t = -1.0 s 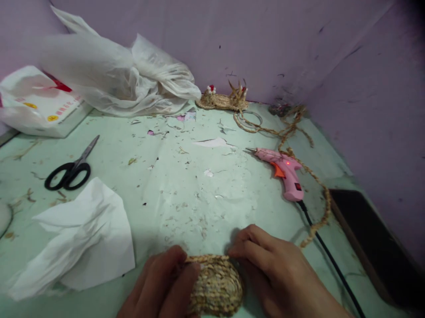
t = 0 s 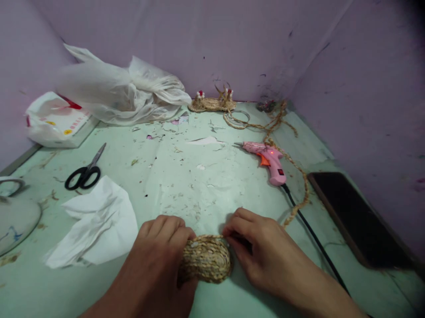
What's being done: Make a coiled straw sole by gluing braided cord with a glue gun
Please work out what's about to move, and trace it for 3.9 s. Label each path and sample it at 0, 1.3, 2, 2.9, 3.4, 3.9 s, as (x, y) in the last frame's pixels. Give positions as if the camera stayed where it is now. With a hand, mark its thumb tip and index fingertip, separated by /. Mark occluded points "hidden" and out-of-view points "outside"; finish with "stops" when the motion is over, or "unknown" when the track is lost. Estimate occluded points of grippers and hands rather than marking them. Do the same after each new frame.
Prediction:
coiled straw sole: (199, 259) (203, 259) (193, 252) (193, 250) (193, 248) (196, 245)
left hand: (181, 269)/(194, 252) (184, 267)/(197, 256) (188, 271)/(195, 258) (185, 270)/(190, 254) (183, 253)/(194, 252) (188, 257)/(190, 266)
right hand: (233, 237)/(224, 246) (231, 246)/(226, 246) (203, 263)/(193, 261) (202, 282)/(189, 265) (196, 274)/(186, 265) (195, 271)/(182, 264)

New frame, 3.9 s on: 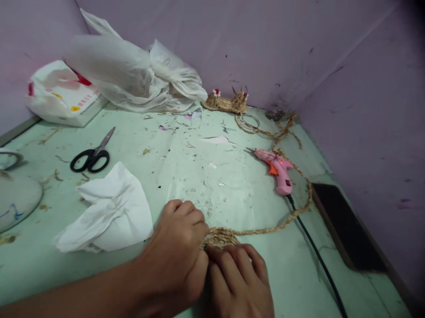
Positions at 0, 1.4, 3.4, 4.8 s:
coiled straw sole: (211, 239) (209, 250) (209, 239) (207, 237)
braided straw cord: (309, 201) (309, 201) (309, 201) (309, 191)
left hand: (204, 250)/(205, 258) (203, 268)/(208, 253) (192, 247)/(204, 227) (187, 248)/(200, 235)
right hand: (214, 263)/(196, 256) (223, 261)/(216, 273) (272, 241)/(266, 234) (225, 227)/(214, 223)

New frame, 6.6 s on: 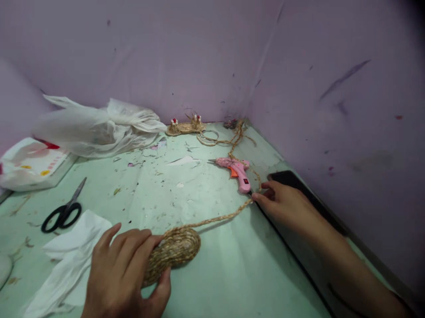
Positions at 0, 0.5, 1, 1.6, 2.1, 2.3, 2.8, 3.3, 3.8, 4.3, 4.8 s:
coiled straw sole: (170, 253) (157, 245) (143, 238) (148, 242) (148, 240) (148, 240) (153, 246) (155, 247) (149, 239) (149, 237) (148, 232)
pink glue gun: (237, 170) (237, 170) (257, 170) (255, 223) (246, 228) (246, 229) (245, 227) (243, 228) (244, 229) (242, 232) (241, 226)
braided straw cord: (247, 204) (233, 184) stops
right hand: (253, 194)/(258, 192) (246, 179)/(244, 189) (249, 186)/(247, 180) (272, 243)/(234, 246) (259, 249)/(227, 243) (258, 247)/(229, 253) (256, 244)/(219, 229) (255, 247)/(218, 234) (258, 250)/(216, 230) (255, 250)/(214, 230) (250, 244)/(229, 245)

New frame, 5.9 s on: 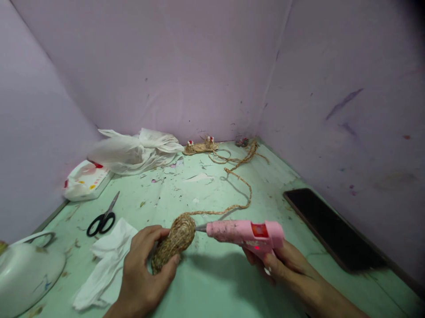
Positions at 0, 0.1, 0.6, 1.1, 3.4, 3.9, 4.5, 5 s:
coiled straw sole: (174, 241) (174, 241) (174, 241) (174, 241) hidden (170, 252) (177, 254) (179, 255)
pink glue gun: (252, 238) (252, 238) (249, 241) (245, 245) (260, 187) stops
braided straw cord: (250, 200) (250, 200) (250, 200) (250, 200) (243, 202) (241, 207) (241, 212) (241, 215)
right hand: (259, 253)/(242, 254) (259, 254)/(239, 252) (259, 256)/(231, 238) (255, 262)/(229, 257) (211, 243)/(201, 251) (204, 252)/(196, 251) (205, 264)/(198, 263) (201, 268)/(198, 271)

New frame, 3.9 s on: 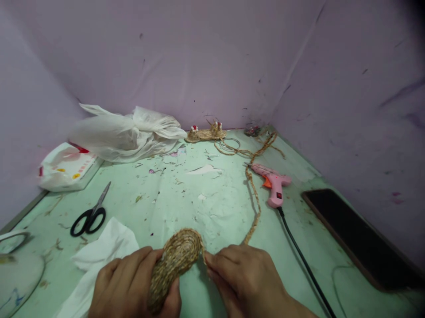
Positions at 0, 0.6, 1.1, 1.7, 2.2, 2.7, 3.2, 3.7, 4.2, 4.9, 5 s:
coiled straw sole: (173, 263) (181, 264) (183, 266) (183, 267) (184, 261) (184, 261) (185, 261) (175, 265) (166, 281) (164, 286) (164, 288)
braided straw cord: (258, 210) (254, 214) (252, 217) (254, 212) (250, 210) stops
left hand: (167, 272)/(162, 253) (170, 273)/(169, 258) (172, 273)/(173, 261) (173, 276)/(174, 261) (173, 274)/(173, 255) (174, 274)/(175, 254) (173, 272)/(173, 255) (175, 274)/(179, 260) (158, 254)/(174, 257) (153, 266)/(174, 262) (153, 267)/(174, 264)
right hand: (214, 266)/(204, 262) (214, 277)/(205, 275) (208, 279)/(205, 282) (217, 278)/(223, 290) (202, 268)/(193, 237) (201, 268)/(196, 245) (206, 269)/(202, 245) (192, 275)/(178, 272) (185, 276)/(172, 284) (190, 279)/(170, 289) (191, 278)/(171, 290)

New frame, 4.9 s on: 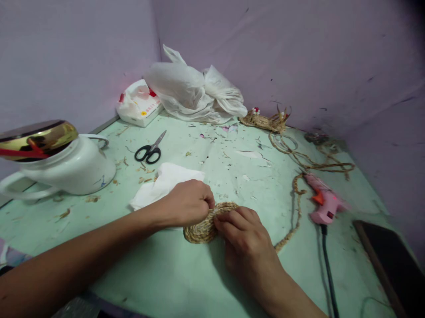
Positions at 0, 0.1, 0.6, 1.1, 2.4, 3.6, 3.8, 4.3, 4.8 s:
coiled straw sole: (207, 224) (207, 225) (215, 224) (215, 224) (346, 189) outside (365, 208) (268, 217) (228, 246)
crumpled white tissue: (159, 184) (159, 184) (159, 184) (124, 177) (127, 187) stops
braided straw cord: (298, 212) (298, 212) (298, 212) (298, 212) (253, 192) (251, 198) (232, 156) (227, 164) (227, 164)
left hand: (200, 206)/(214, 213) (200, 207)/(214, 214) (207, 198)/(213, 196) (157, 185)/(162, 190) (302, 225)/(280, 204) (300, 214)/(285, 212) (253, 147)/(248, 156) (218, 158)/(217, 143) (226, 258)/(208, 258)
right hand: (229, 230)/(210, 229) (230, 230)/(210, 231) (259, 236)/(251, 216) (263, 226)/(261, 209) (341, 202)/(319, 187) (421, 236)/(369, 210) (355, 214)/(334, 203) (272, 223)/(255, 211) (262, 211)/(247, 200)

